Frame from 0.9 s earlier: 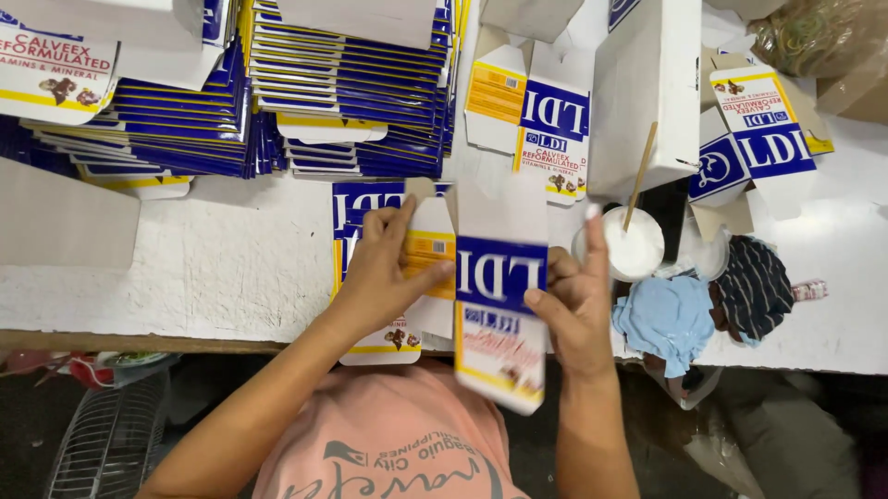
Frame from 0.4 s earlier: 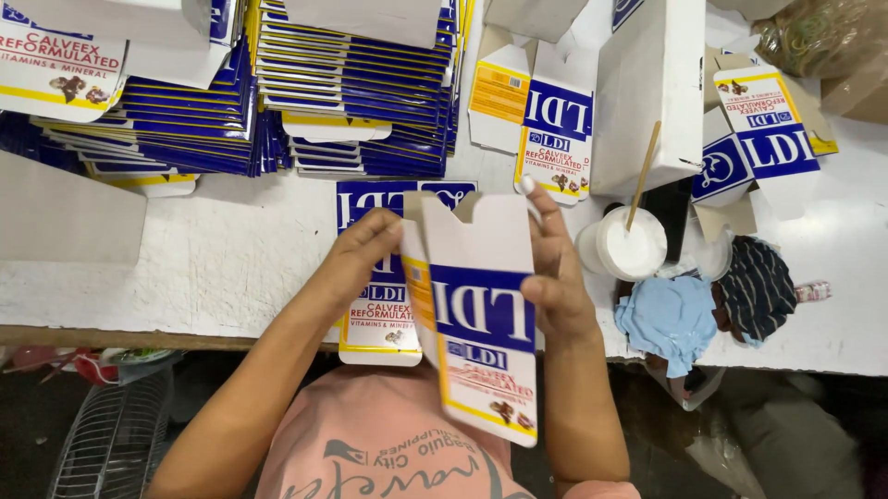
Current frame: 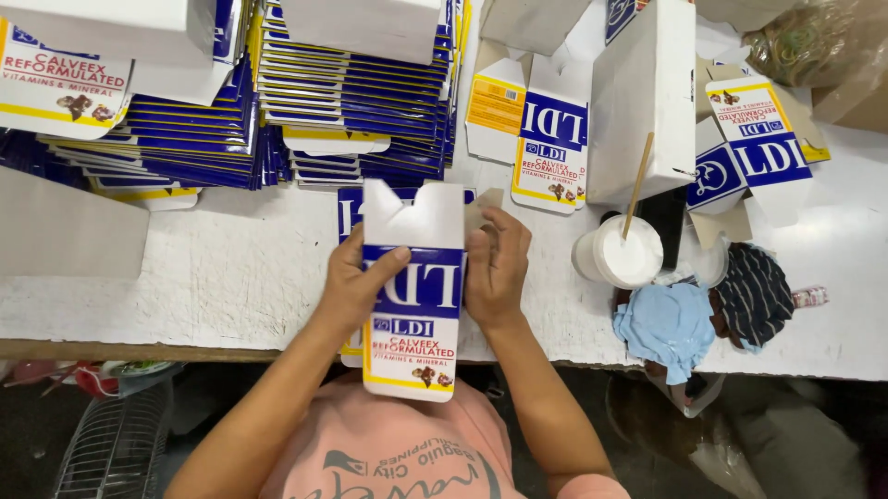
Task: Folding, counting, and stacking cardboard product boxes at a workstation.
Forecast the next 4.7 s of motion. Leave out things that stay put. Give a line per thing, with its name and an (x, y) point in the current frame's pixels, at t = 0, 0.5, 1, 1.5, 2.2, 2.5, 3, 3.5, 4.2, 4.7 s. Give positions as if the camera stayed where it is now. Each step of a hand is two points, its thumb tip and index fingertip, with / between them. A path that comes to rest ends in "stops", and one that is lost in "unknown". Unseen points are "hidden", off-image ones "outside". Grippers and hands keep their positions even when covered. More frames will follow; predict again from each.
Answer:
blue, white and yellow LDI carton: (415, 287) (421, 270) (422, 271) (415, 269) (432, 290) (433, 292) (408, 285) (407, 285) (374, 347) (374, 347)
blue, white and yellow LDI carton: (534, 128) (534, 128) (534, 128) (534, 128) (534, 128) (534, 128) (534, 128) (529, 125) (475, 288) (471, 296)
left hand: (402, 252)/(397, 224) (433, 286)/(386, 216) (433, 284)/(382, 220) (422, 283)/(370, 223) (411, 252)/(411, 228) (416, 257)/(420, 234) (380, 227)/(340, 183) (419, 275)/(436, 243) (413, 257)/(413, 230) (445, 289)/(410, 207)
right hand: (467, 235)/(486, 206) (497, 237)/(537, 182) (508, 241)/(497, 217) (409, 247)/(394, 209) (509, 238)/(537, 203) (504, 239)/(535, 207) (464, 231)/(498, 191) (501, 181)/(586, 137) (514, 285)/(563, 211) (516, 281)/(494, 191)

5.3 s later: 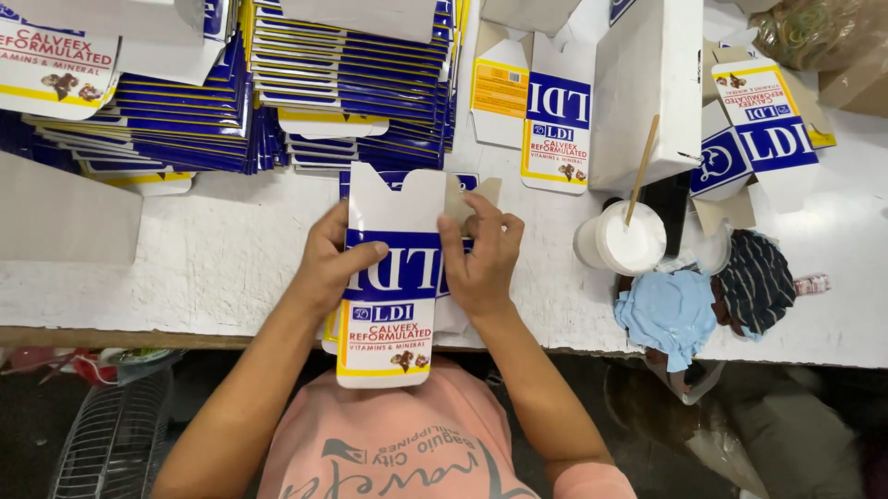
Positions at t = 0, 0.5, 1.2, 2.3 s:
blue, white and yellow LDI carton: (398, 270) (416, 264) (427, 260) (419, 258)
left hand: (386, 245)/(387, 213) (426, 280)/(376, 201) (427, 286)/(375, 200) (423, 280)/(372, 209)
right hand: (451, 223)/(471, 194) (488, 256)/(541, 200) (589, 265)/(624, 239) (504, 226)/(497, 202)

